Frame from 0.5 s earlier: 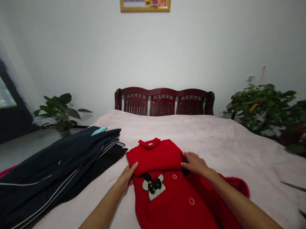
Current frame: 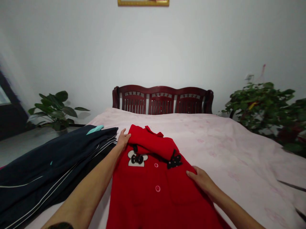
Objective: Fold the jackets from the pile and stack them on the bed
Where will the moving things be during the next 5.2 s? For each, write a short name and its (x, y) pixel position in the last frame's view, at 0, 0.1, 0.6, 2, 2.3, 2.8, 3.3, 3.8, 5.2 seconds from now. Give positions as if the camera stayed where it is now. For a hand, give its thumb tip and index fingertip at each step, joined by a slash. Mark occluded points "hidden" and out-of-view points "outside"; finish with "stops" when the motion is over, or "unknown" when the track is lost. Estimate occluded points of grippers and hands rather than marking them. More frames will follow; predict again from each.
red buttoned coat with mouse patches: (157, 181) (152, 181) (152, 180) (151, 179) (150, 180) (151, 188) (150, 193) (150, 193) (152, 179)
left hand: (132, 135)/(128, 129) (130, 143)/(130, 133) (135, 153)/(141, 147) (122, 149)/(121, 146) (137, 169)/(138, 158) (123, 186)/(124, 172) (109, 207)/(111, 188) (79, 226)/(84, 207) (116, 143)/(116, 136)
right hand: (188, 172)/(185, 171) (185, 176)/(183, 167) (168, 156)/(162, 145) (182, 150)/(186, 147) (164, 168)/(165, 159) (183, 186)/(183, 173) (202, 216)/(203, 197) outside/(214, 221) unknown

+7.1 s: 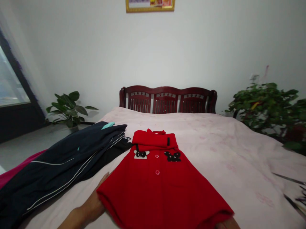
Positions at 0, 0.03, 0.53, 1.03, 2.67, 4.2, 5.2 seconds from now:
red buttoned coat with mouse patches: (158, 179) (158, 180) (158, 176) (158, 173) (157, 158) (212, 160) (210, 160)
left hand: (120, 190)/(121, 170) (120, 190)/(121, 170) (123, 190)/(142, 180) (138, 176)/(145, 170) (141, 144)/(137, 147) (172, 172)/(181, 162) (154, 179)/(156, 170)
right hand: (208, 206)/(203, 185) (208, 206)/(203, 185) (187, 192)/(177, 182) (181, 186)/(172, 175) unknown

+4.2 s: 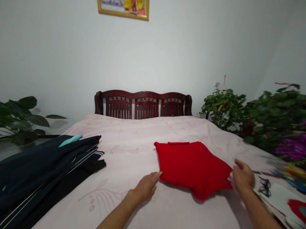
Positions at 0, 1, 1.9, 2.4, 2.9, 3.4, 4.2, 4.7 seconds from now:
red buttoned coat with mouse patches: (191, 167) (189, 165) (185, 161) (186, 164) (188, 162) (199, 158) stops
left hand: (152, 189)/(161, 174) (130, 204)/(134, 190) (190, 184)/(192, 185) (177, 169)/(179, 167) (169, 160)/(166, 158) (166, 173)/(161, 163) (98, 212)/(99, 195) (93, 226)/(96, 205)
right hand: (229, 164)/(228, 160) (215, 186)/(215, 170) (208, 179)/(208, 182) (206, 172)/(209, 172) unknown

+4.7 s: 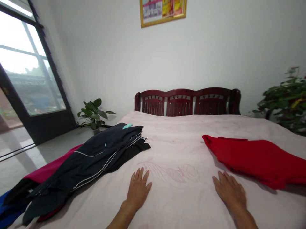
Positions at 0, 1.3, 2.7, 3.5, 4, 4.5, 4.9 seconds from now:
navy jacket with turquoise panels: (91, 158) (104, 161) (160, 173) (164, 173) (166, 173) (170, 168) (170, 168)
left hand: (148, 182)/(148, 171) (117, 138)/(118, 139) (127, 157)/(134, 153) (134, 147)/(135, 149) (146, 149)/(146, 146) unknown
right hand: (216, 178)/(220, 173) (218, 178)/(218, 173) (198, 179)/(194, 169) (199, 160)/(191, 164) (187, 153)/(187, 153) (206, 151)/(205, 152) (198, 158)/(199, 157)

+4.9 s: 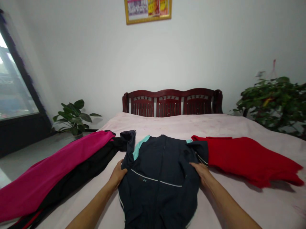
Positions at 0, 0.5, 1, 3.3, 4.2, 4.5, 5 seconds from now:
navy jacket with turquoise panels: (160, 177) (157, 179) (157, 179) (150, 172) (156, 165) (158, 170) (158, 171)
left hand: (126, 170)/(125, 159) (120, 166)/(118, 159) (116, 175)/(113, 161) (102, 151)/(102, 151) (121, 189)/(127, 186) (122, 204)/(125, 198) (124, 198)/(125, 199)
right hand: (189, 161)/(189, 160) (196, 169)/(199, 166) (197, 169)/(196, 160) (182, 137)/(183, 137) (194, 182)/(190, 180) (214, 203)/(207, 201) (193, 192)/(192, 196)

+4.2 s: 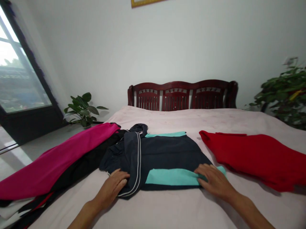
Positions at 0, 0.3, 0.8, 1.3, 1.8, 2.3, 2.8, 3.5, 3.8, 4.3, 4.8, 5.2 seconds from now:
navy jacket with turquoise panels: (160, 159) (162, 164) (162, 164) (162, 164) (162, 165) (162, 165) (160, 162) (155, 160) (156, 161) stops
left hand: (125, 180)/(131, 177) (126, 193)/(129, 188) (128, 188)/(128, 189) (134, 195)/(137, 181) (119, 192)/(121, 192) (133, 178)/(127, 167) (126, 170)/(128, 167) (129, 180)/(123, 168) (121, 190)/(119, 171) (118, 190)/(118, 177) (116, 192)/(116, 177) (134, 164)/(135, 158)
right hand: (200, 179)/(196, 176) (221, 202)/(213, 198) (199, 189)/(197, 193) (199, 188)/(199, 192) (200, 188)/(200, 192) (203, 197)/(202, 195) (222, 180)/(221, 181) (202, 160)/(204, 155) (204, 162)/(205, 160) (189, 167)/(189, 158) (187, 172)/(185, 163) (190, 171)/(190, 162)

